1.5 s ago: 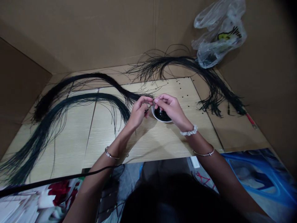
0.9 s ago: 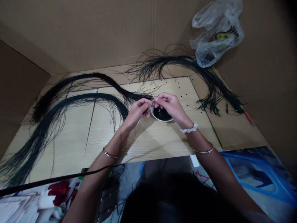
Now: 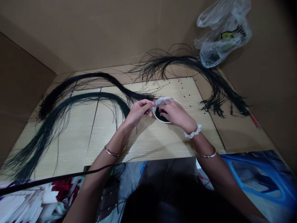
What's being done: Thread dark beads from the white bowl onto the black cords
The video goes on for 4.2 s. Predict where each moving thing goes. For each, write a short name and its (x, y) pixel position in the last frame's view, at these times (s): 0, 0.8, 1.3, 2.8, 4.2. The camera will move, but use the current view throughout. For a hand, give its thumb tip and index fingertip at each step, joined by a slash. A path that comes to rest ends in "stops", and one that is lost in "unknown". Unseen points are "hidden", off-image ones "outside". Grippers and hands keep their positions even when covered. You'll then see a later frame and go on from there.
thin black beaded cord: (149, 109) (154, 103) (154, 104) (154, 105) (156, 105)
right hand: (161, 112)/(158, 112) (162, 95)/(160, 94) (161, 96)/(158, 95) (161, 97)/(159, 98) (159, 102)/(158, 104)

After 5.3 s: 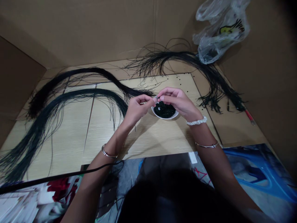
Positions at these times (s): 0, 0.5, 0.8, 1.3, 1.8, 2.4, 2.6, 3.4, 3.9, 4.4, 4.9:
thin black beaded cord: (155, 101) (155, 101) (155, 101) (155, 100) (154, 98) (149, 101) (149, 101) (152, 98) stops
left hand: (159, 99)/(154, 104) (159, 100)/(155, 104) (159, 100)/(155, 104) (159, 99)/(155, 103) (155, 99)/(152, 100) (146, 93)/(153, 98) (149, 98)/(152, 98) (150, 101)/(152, 97) (152, 97)/(152, 94) (150, 101)/(150, 91) (151, 104)/(152, 91)
right hand: (159, 98)/(157, 96) (160, 98)/(158, 97) (159, 100)/(157, 98) (158, 97)/(158, 100) (157, 96)/(157, 100) (160, 92)/(161, 96) (162, 91)/(162, 95) (162, 89)/(162, 93) (156, 92)/(152, 93) (157, 92)/(154, 93) (158, 91)/(155, 92)

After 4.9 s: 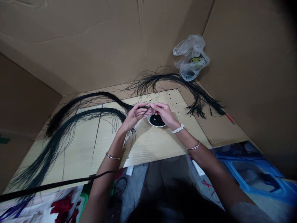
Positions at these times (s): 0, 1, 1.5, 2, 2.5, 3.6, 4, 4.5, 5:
thin black beaded cord: (147, 110) (146, 111) (146, 111) (146, 111) (143, 116) (142, 118) (142, 115) stops
left hand: (147, 115)/(147, 106) (145, 118)/(146, 106) (145, 118)/(146, 106) (145, 118)/(147, 106) (144, 117)/(146, 115) (140, 119)/(141, 120) (141, 115)/(141, 115) (141, 115)/(142, 114) (135, 124)/(138, 121)
right hand: (151, 105)/(149, 106) (154, 103)/(150, 103) (155, 102)/(151, 102) (154, 102)/(151, 104) (143, 117)/(146, 124) (143, 118)/(142, 122) (144, 117)/(138, 116) (143, 116)/(139, 113) (148, 108)/(146, 108)

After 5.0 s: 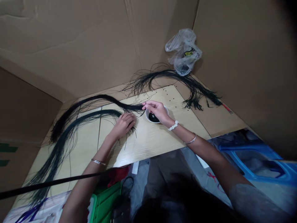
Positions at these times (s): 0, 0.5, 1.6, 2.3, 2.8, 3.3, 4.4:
thin black beaded cord: (142, 114) (141, 109) (147, 96) (149, 102) (148, 92) (175, 62) (172, 69)
left hand: (135, 122)/(137, 119) (137, 112)/(134, 108) (147, 99)/(147, 100) (148, 104)/(150, 101) (133, 98)/(132, 103) (120, 71)/(119, 74) (143, 73)/(141, 76)
right hand: (145, 105)/(143, 106) (148, 101)/(146, 101) (153, 97)/(148, 93) (144, 107)/(140, 109) (169, 82)/(164, 83) (251, 47)/(245, 50) (204, 89)/(199, 86)

